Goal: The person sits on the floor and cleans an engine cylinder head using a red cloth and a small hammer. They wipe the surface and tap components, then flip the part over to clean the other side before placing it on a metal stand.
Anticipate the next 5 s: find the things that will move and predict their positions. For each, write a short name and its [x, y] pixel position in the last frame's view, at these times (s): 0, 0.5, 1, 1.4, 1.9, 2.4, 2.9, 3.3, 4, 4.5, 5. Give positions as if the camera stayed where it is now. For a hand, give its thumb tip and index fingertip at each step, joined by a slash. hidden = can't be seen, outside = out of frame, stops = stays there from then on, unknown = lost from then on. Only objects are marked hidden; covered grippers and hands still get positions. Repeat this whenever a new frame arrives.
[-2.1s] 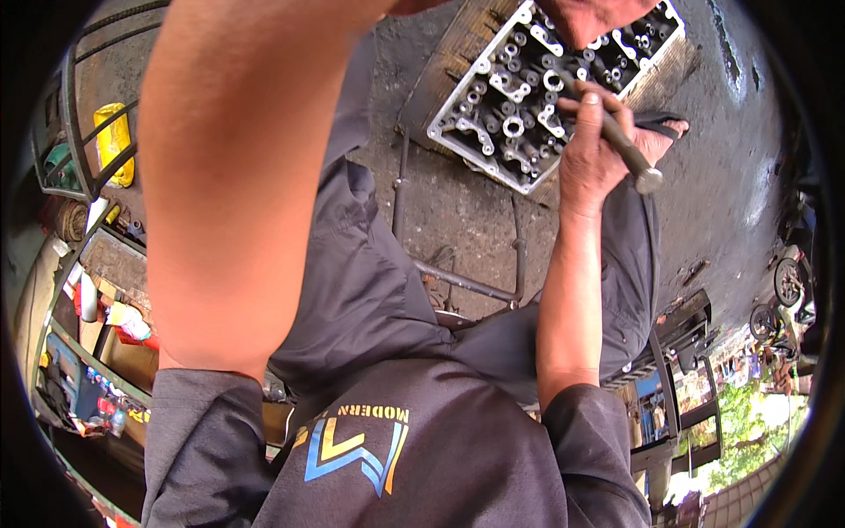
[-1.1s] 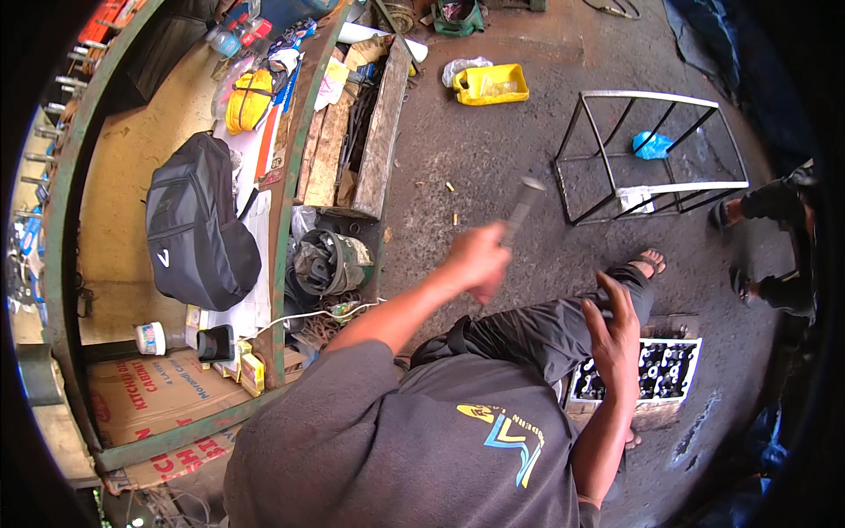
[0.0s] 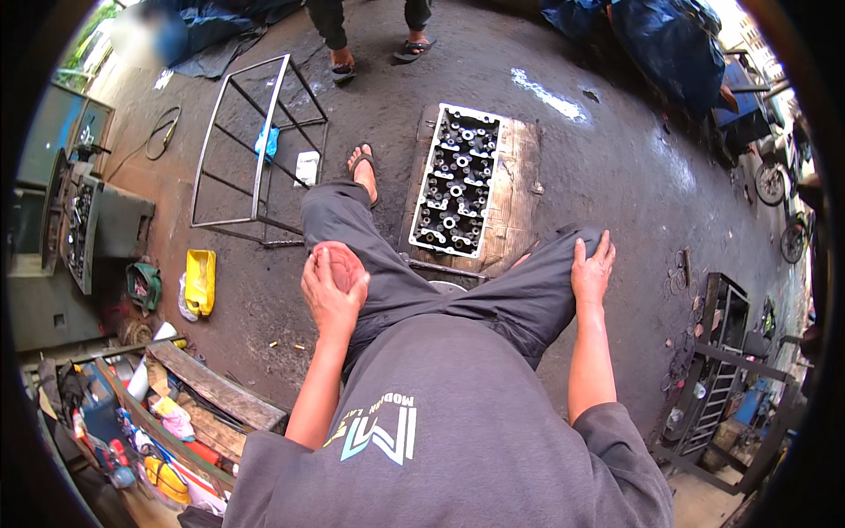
red cloth: [339, 264] [343, 253] [323, 242] [327, 251] [338, 248] [337, 250] [335, 255] [331, 255] [341, 246] [316, 221] [405, 138]
left hand: [360, 277]/[323, 250] [351, 267]/[336, 248] [330, 251]/[310, 230] [337, 263]/[315, 242] [347, 259]/[326, 236] [342, 260]/[324, 238] [341, 262]/[318, 242] [338, 264]/[320, 245] [346, 256]/[332, 237] [300, 195]/[305, 181] [402, 139]/[400, 139]
right hand: [579, 243]/[609, 234] [568, 237]/[601, 227] [542, 277]/[589, 276] [548, 308]/[597, 306] [562, 311]/[595, 306] [563, 308]/[594, 302] [568, 305]/[600, 300] [564, 298]/[597, 293] [557, 297]/[592, 291] [616, 238]/[625, 234] [529, 161]/[526, 161]

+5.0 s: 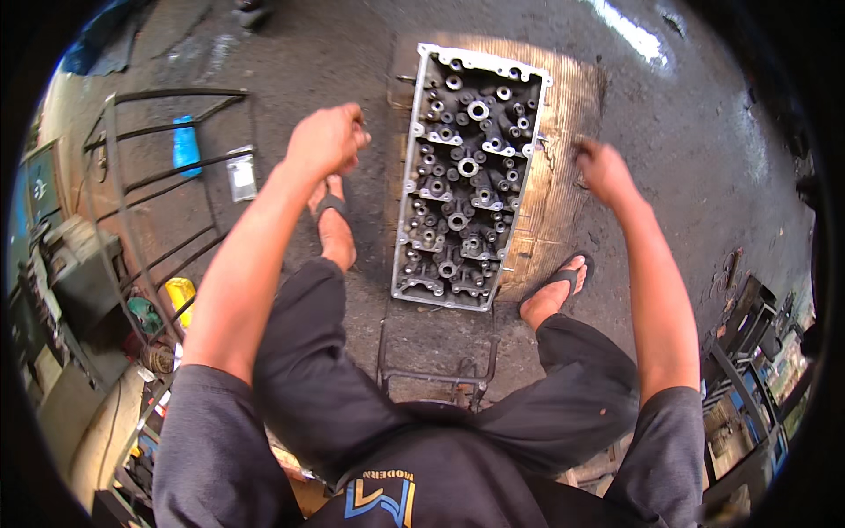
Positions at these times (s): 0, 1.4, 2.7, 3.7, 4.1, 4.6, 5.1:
engine cylinder head: [469, 178] [461, 287] [531, 220] [513, 136] [501, 141] [499, 145] [507, 124]
red cloth: [360, 129] hidden hidden [398, 63] [376, 62] [373, 70] [384, 77]
left hand: [355, 137]/[352, 131] [324, 316]/[336, 271] [423, 187]/[410, 173] [428, 12]/[433, 51] outside/[402, 40] outside/[403, 41] [420, 16]/[411, 47]
right hand: [584, 159]/[578, 149] [563, 323]/[562, 300] [623, 264]/[619, 258] [607, 135]/[611, 132] [600, 130]/[605, 127] [601, 136]/[606, 135] [603, 143]/[610, 139]

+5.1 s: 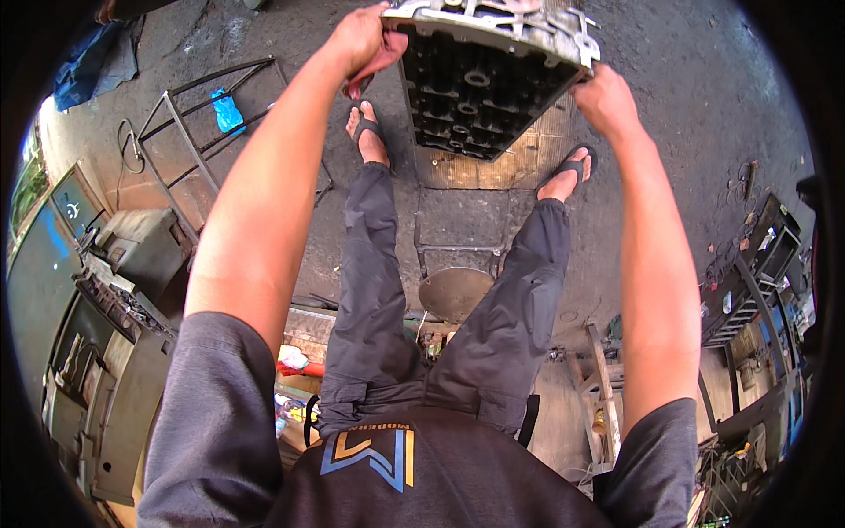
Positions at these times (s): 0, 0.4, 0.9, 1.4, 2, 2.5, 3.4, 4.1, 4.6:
engine cylinder head: [486, 73] [461, 175] [464, 208] [465, 204] [489, 187] [489, 187] [449, 217] stops
red cloth: [378, 59] [366, 108] [353, 183] [343, 264] [484, 211] [466, 211] [452, 236] [439, 165] [469, 132]
left hand: [392, 6]/[393, 27] [356, 163]/[362, 140] [388, 248]/[380, 224] [357, 216]/[347, 206] [482, 187]/[471, 178] [446, 175]/[436, 155] [378, 288]/[383, 284] [382, 295]/[381, 289] [384, 297]/[381, 298]
right hand: [572, 81]/[584, 74] [547, 222]/[543, 207] [531, 282]/[528, 279] [533, 275]/[528, 272] [575, 249]/[570, 231] [468, 220]/[476, 197] [470, 259]/[478, 244] [426, 166]/[427, 147] [473, 131]/[474, 134]

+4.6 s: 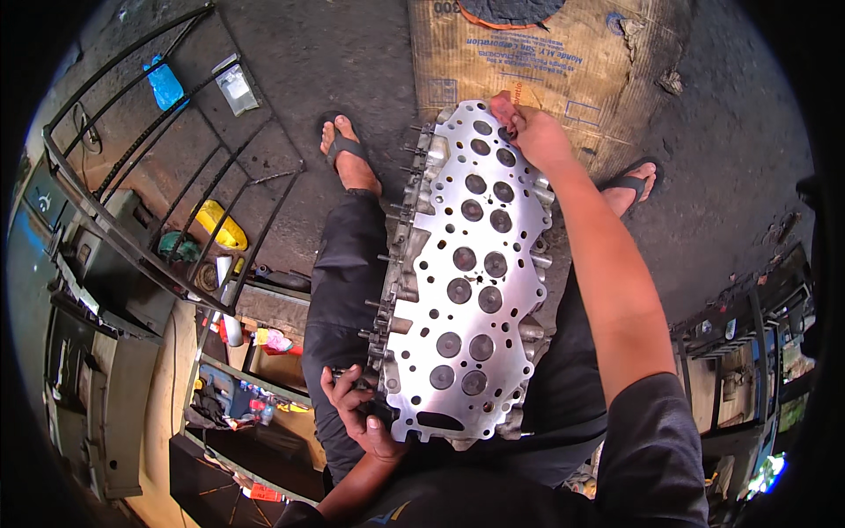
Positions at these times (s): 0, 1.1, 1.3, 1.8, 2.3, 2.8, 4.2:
engine cylinder head: [469, 271] [468, 378] [473, 393] [460, 357] [468, 297] [467, 287] [470, 272]
red cloth: [506, 112] [539, 284] [566, 276] [534, 367] [432, 381] [445, 131] [451, 281]
left hand: [374, 419]/[370, 394] [347, 406]/[387, 350] [312, 396]/[345, 329] [384, 381]/[372, 343] [371, 391]/[375, 367] [366, 411]/[368, 380] [364, 406]/[366, 373]
right hand: [512, 113]/[511, 116] [545, 301]/[549, 271] [571, 295]/[572, 267] [533, 384]/[540, 355] [444, 389]/[434, 368] [463, 126]/[456, 113] [469, 296]/[455, 281]

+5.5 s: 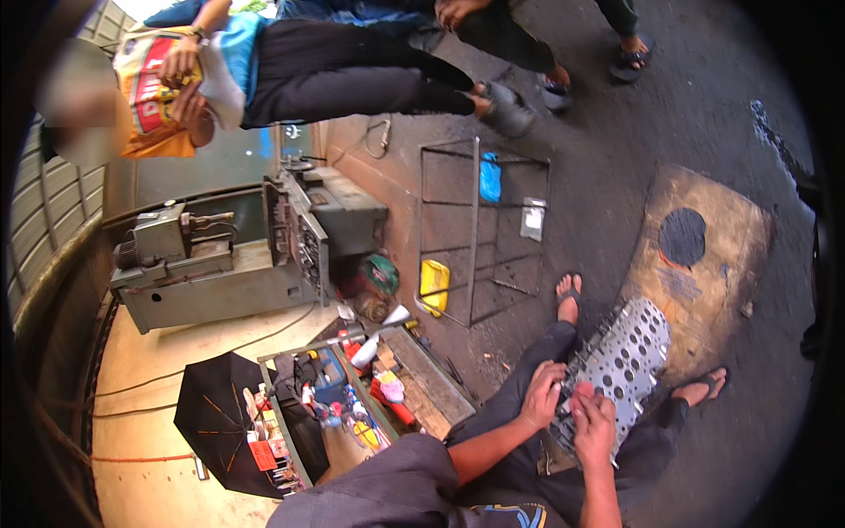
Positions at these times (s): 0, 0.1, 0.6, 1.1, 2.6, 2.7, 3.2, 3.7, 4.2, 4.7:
engine cylinder head: [610, 370] [616, 376] [608, 380] [616, 386] [604, 381] stops
red cloth: [581, 399] [576, 404] [630, 374] [641, 427] [600, 446] [601, 446] [601, 445] [602, 444] [637, 442] [614, 462]
left hand: [558, 383]/[562, 374] [558, 384]/[561, 373] [554, 380]/[561, 372] [576, 360]/[581, 352] [539, 367]/[533, 371] [540, 367]/[533, 371] [539, 369]/[533, 372] [539, 368]/[522, 357] [545, 360]/[531, 346] [541, 369]/[535, 359]
right hand: [579, 415]/[584, 401] [577, 417]/[581, 404] [625, 386]/[630, 384] [648, 424]/[651, 429] [608, 443]/[612, 447] [608, 443]/[612, 446] [605, 444]/[610, 448] [610, 442]/[616, 444] [649, 434]/[651, 436] [629, 452]/[626, 459]

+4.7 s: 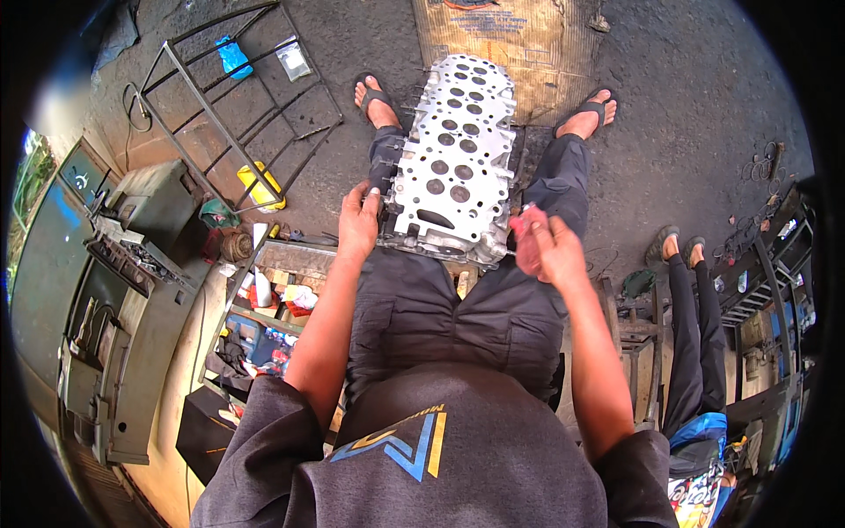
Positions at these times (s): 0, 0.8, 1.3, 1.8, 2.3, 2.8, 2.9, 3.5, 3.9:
engine cylinder head: [453, 158] [457, 155] [481, 142] [466, 148] [457, 154] [436, 168] [437, 163] [491, 160] [519, 132]
red cloth: [528, 239] [514, 219] [553, 206] [526, 218] [514, 203] [512, 216] [506, 207] [537, 229] [538, 244]
left hand: [371, 189]/[363, 183] [403, 172]/[387, 166] [424, 157]/[406, 159] [416, 160]/[395, 159] [408, 152]/[389, 145] [407, 123]/[396, 92] [404, 134]/[377, 92] [490, 133]/[440, 76] [563, 85]/[549, 53]
right hand: [537, 220]/[541, 229] [495, 222]/[534, 191] [532, 205]/[567, 189] [498, 199]/[539, 203] [487, 194]/[528, 197] [467, 169]/[497, 156] [457, 168]/[485, 152] [540, 212]/[553, 204] [576, 232]/[583, 220]

